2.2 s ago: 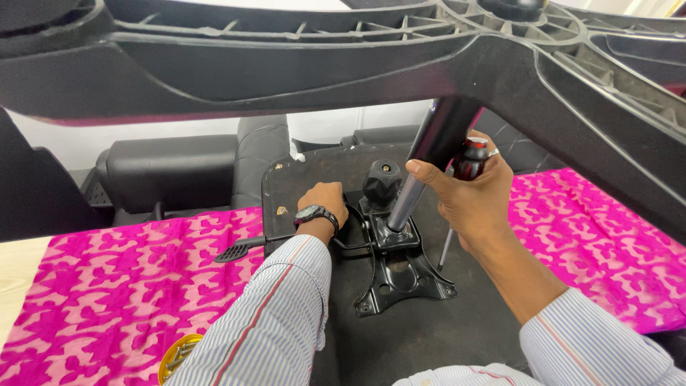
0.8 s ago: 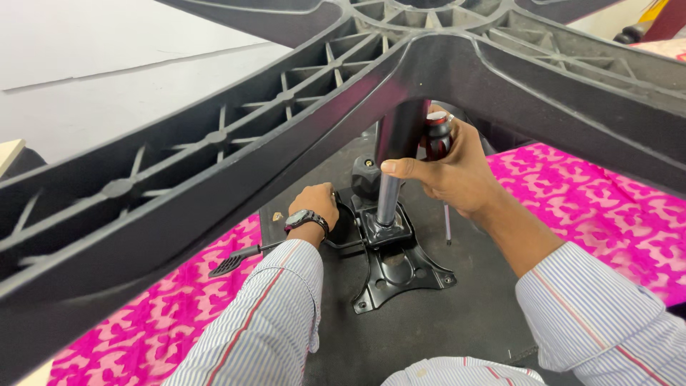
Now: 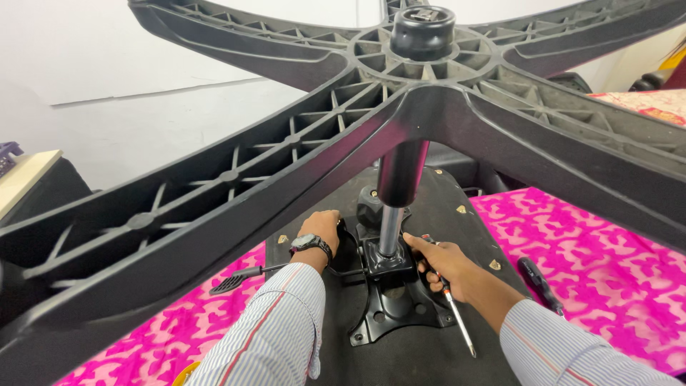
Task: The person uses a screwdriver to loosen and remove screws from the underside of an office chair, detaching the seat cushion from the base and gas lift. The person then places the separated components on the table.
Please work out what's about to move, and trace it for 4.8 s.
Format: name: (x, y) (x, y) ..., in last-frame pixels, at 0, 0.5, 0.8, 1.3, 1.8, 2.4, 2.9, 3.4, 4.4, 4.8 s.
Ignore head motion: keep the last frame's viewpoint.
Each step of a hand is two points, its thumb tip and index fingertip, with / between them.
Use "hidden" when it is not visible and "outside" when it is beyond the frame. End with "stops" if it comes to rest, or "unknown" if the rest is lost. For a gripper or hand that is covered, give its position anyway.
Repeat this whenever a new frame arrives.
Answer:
left hand: (328, 228)/(336, 220) (332, 226)/(334, 223) (334, 227)/(335, 221) (336, 223)/(331, 221) (340, 221)/(332, 221) (340, 222)/(331, 227) (341, 222)/(330, 224) (342, 220)/(331, 226) (343, 221)/(334, 218) (345, 228)/(344, 224)

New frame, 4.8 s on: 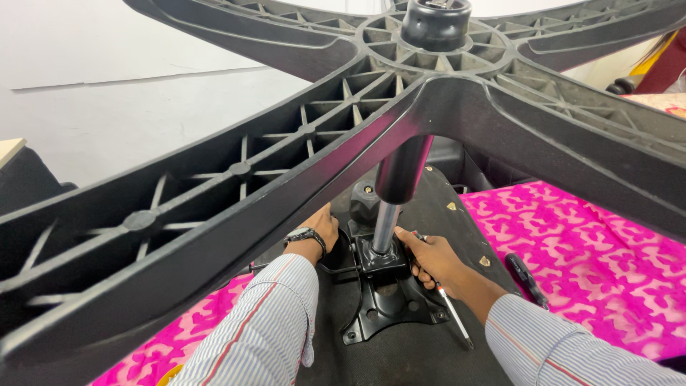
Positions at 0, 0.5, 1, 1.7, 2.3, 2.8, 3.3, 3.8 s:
left hand: (337, 222)/(335, 217) (333, 215)/(325, 219) (330, 218)/(324, 222) (335, 217)/(322, 211) (334, 214)/(326, 207) (333, 227)/(334, 221) (335, 220)/(329, 215) (336, 216)/(326, 214)

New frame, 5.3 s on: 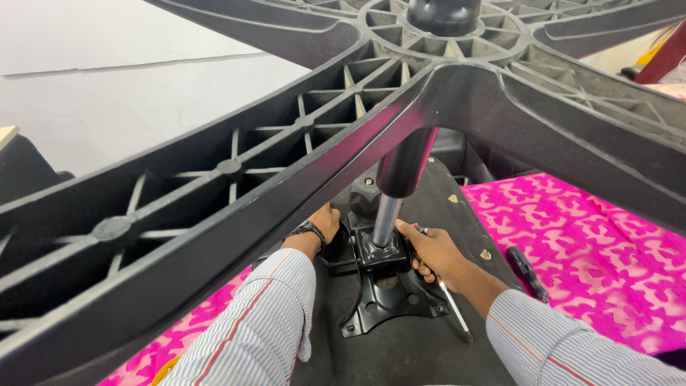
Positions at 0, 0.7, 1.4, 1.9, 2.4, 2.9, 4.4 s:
black chair base with gas lift and mounting plate: (405, 161) (404, 160) (405, 159) (406, 160) (408, 161) (406, 158) (410, 136)
left hand: (335, 211)/(325, 209) (335, 206)/(329, 198) (334, 212)/(333, 203) (340, 204)/(326, 203) (335, 206)/(327, 205) (332, 184)/(324, 185) (199, 347)/(187, 350)

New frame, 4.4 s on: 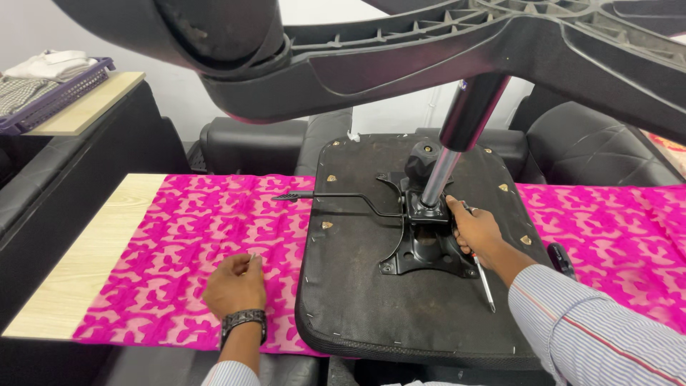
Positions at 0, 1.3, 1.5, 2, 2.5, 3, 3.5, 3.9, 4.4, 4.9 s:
black chair base with gas lift and mounting plate: (472, 113) (455, 122) (451, 121) (463, 115) (468, 119) (473, 122) (473, 122) (457, 116) (446, 117) (423, 72)
red and black handled screwdriver: (476, 259) (475, 260) (474, 260) (472, 258) (472, 258) (478, 252) (498, 263) (498, 264) (499, 268) (501, 271)
left hand: (255, 259)/(245, 260) (388, 243)/(380, 209) (384, 245)/(379, 211) (381, 246)/(380, 208) (386, 242)/(377, 209) (384, 242)/(376, 214) (380, 250)/(376, 207) (452, 180)/(426, 147) (483, 129)/(460, 149) (469, 88)/(445, 118)
right hand: (451, 199)/(457, 225) (449, 198)/(453, 225) (448, 198)/(452, 226) (449, 199)/(452, 224) (449, 198)/(450, 224) (473, 225)/(483, 214) (490, 235)/(504, 224) stops

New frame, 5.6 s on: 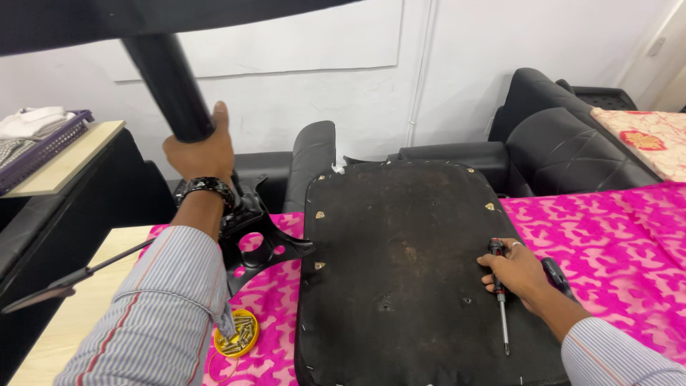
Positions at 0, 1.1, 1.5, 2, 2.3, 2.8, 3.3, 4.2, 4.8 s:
black chair base with gas lift and mounting plate: (171, 88) (116, 191) (125, 192) (124, 181) (126, 182) (126, 179) (126, 180) (150, 160) (179, 179)
red and black handled screwdriver: (501, 294) (508, 294) (515, 294) (512, 294) (513, 293) (516, 293) (517, 293) (511, 287) (518, 292)
left hand: (221, 107)/(217, 128) (126, 167)/(139, 184) (131, 175)/(145, 193) (138, 180)/(147, 195) (140, 179)/(148, 197) (141, 182)/(146, 199) (145, 184)/(150, 203) (158, 185)/(144, 202) (161, 212)/(137, 228)
right hand: (481, 260)/(498, 244) (477, 261)/(490, 246) (463, 264)/(489, 244) (460, 263)/(487, 242) (463, 263)/(486, 245) (465, 264)/(487, 245) (464, 263)/(488, 240) (466, 262)/(481, 240) (471, 259)/(485, 243)

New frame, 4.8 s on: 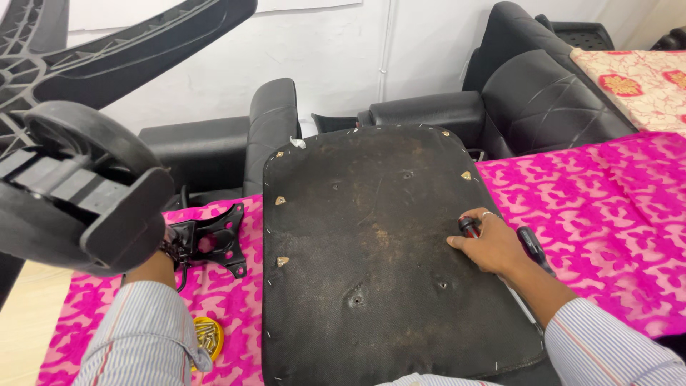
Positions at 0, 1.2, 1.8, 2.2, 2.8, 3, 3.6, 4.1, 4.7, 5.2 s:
black chair base with gas lift and mounting plate: (113, 182) (99, 195) stops
red and black handled screwdriver: (497, 270) (474, 275) (459, 262) (453, 274) (449, 274) (448, 275) (539, 287) (556, 300) (542, 281) (495, 252)
black chair seat cushion: (384, 238) (384, 238) (384, 238) (384, 238) (384, 238) (384, 238) (384, 238) (392, 246) (389, 245) (411, 250)
left hand: (103, 219)/(79, 239) (330, 296)/(305, 266) (273, 325)/(260, 308) (254, 342)/(257, 329) (273, 336)/(262, 325) (274, 339)/(262, 324) (351, 310)/(332, 273) (290, 279)/(251, 292) (294, 271)/(249, 300) (313, 291)/(273, 314)
right hand: (449, 240)/(464, 220) (451, 255)/(454, 225) (475, 238)/(494, 215) (466, 247)/(471, 233) (456, 247)/(458, 240) (456, 248)/(459, 241) (514, 242)/(522, 247) (513, 251)/(528, 270) (490, 234)/(509, 255) (478, 213)/(490, 208)

